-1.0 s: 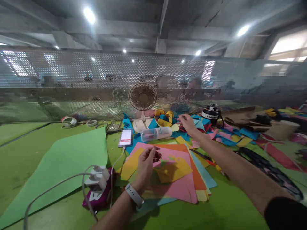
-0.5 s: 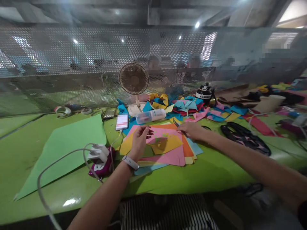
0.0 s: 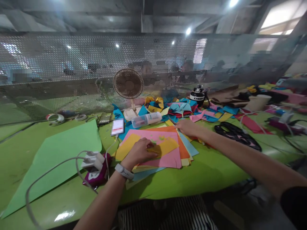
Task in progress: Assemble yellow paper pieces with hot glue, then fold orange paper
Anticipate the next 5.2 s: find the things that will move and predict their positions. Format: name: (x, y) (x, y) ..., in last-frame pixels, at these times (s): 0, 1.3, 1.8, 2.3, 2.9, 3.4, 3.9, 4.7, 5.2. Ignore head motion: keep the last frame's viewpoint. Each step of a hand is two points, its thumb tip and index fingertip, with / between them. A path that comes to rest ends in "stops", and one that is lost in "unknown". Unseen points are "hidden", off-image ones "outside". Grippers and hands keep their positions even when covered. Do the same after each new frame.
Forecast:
orange paper sheet: (182, 147) (182, 147) (182, 147) (182, 147) (161, 146) (161, 145) (161, 145) (166, 153) (167, 162)
yellow paper piece: (164, 146) (135, 135) (135, 136) (131, 137) stops
pink paper sheet: (161, 152) (155, 146) (155, 143) (157, 135) (157, 132) (155, 132) (155, 131) (158, 134) (160, 136)
small green paper piece: hidden (144, 154) (144, 154) (153, 140) stops
left hand: (157, 154)/(153, 147) (126, 137)/(127, 138) (136, 136)/(137, 132) (154, 150)/(153, 141) (153, 144)/(154, 144) (151, 143)/(153, 144) (152, 143)/(153, 144) (151, 144)/(151, 147) (154, 148)/(153, 141)
right hand: (180, 128)/(176, 130) (173, 171)/(161, 158) (174, 155)/(169, 156) (173, 143)/(168, 141) (176, 153)/(170, 148) unknown

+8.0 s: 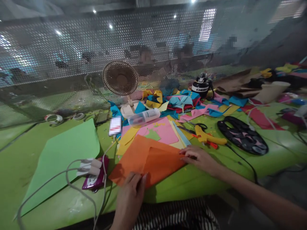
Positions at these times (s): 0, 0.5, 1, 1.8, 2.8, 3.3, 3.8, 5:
orange paper sheet: (149, 161) (149, 157) (149, 153) stops
left hand: (146, 176)/(144, 185) (144, 164)/(141, 168) (143, 161)/(140, 167) (141, 160)/(138, 167) (140, 158)/(137, 161) (165, 179)/(162, 157) stops
right hand: (182, 159)/(185, 162) (174, 194)/(164, 164) (174, 194)/(163, 162) (175, 192)/(164, 160) (174, 189)/(164, 161) (174, 189)/(164, 162) (190, 154)/(192, 148) (177, 188)/(167, 159)

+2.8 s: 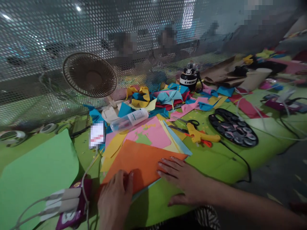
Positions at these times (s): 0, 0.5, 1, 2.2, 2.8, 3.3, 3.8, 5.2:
orange paper sheet: (140, 164) (138, 167) (136, 167) (138, 166) (137, 166) (135, 169) (133, 175) (140, 171)
left hand: (130, 174)/(127, 177) (161, 192)/(155, 168) (163, 193)/(156, 168) (162, 192)/(156, 168) (163, 196)/(156, 170) (162, 214)/(149, 177) (196, 229)/(171, 171) outside/(119, 218)
right hand: (172, 209)/(158, 173) (172, 208)/(158, 174) (185, 159)/(186, 152) (175, 206)/(161, 170) (189, 193)/(177, 161) (181, 205)/(165, 170) (189, 201)/(174, 166) (141, 158)/(140, 145)

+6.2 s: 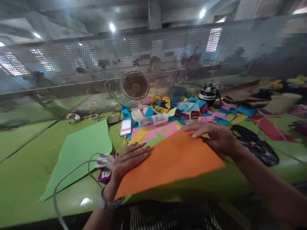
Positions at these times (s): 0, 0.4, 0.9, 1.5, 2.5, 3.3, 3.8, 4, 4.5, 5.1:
orange paper sheet: (170, 163) (176, 177) (174, 163) (173, 158) (174, 158) (174, 157) (174, 156) (173, 155) (172, 159) (171, 155)
left hand: (142, 164)/(149, 155) (154, 181)/(164, 175) unknown
right hand: (196, 140)/(192, 141) (198, 174)/(191, 172) (196, 174)/(192, 173) (189, 162)/(196, 167) (191, 163)/(197, 167) (192, 165)/(198, 168) (194, 165)/(192, 160) (183, 182)/(180, 163) (196, 200)/(189, 167) (159, 174)/(172, 176)

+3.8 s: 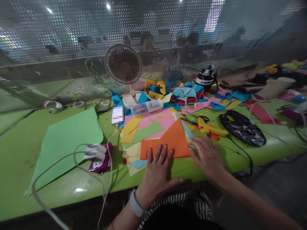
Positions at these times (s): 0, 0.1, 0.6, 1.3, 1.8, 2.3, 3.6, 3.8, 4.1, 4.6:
yellow hot glue gun: (208, 128) (208, 128) (208, 128) (208, 128) (208, 128) (208, 128) (208, 128) (208, 128) (206, 126) (211, 120)
left hand: (182, 181)/(174, 150) (181, 182)/(174, 151) (161, 190)/(155, 151) (158, 191)/(152, 153) (157, 190)/(153, 153) (171, 155)/(162, 158) (144, 144)/(136, 150) (167, 155)/(162, 134) (169, 156)/(164, 136) (167, 155)/(166, 137)
right hand: (188, 150)/(186, 146) (177, 167)/(174, 149) (189, 181)/(183, 152) (154, 161)/(166, 162) (186, 157)/(200, 160) (175, 158)/(186, 157) (176, 157)/(185, 158) (183, 151)/(189, 153) (213, 132)/(208, 125) (225, 129)/(215, 120)

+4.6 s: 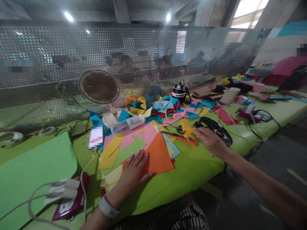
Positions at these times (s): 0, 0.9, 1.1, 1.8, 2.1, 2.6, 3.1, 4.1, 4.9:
orange paper sheet: (156, 157) (155, 157) (155, 157) (155, 157) (155, 157) (155, 157) (154, 159) (154, 164) (142, 153)
yellow hot glue gun: (188, 131) (211, 132) stops
red utility knife: (187, 141) (179, 136) (183, 137) (188, 138) (181, 146) (183, 159) (184, 166) (186, 149) (203, 147)
left hand: (153, 175)/(150, 155) (159, 188)/(161, 162) stops
right hand: (201, 138)/(191, 131) (184, 137)/(183, 136) (190, 138)/(185, 133) (195, 142)/(189, 135) (185, 148)/(180, 140) (188, 161)/(181, 153) (189, 168)/(180, 159) (193, 153)/(188, 144) (161, 144)/(162, 128)

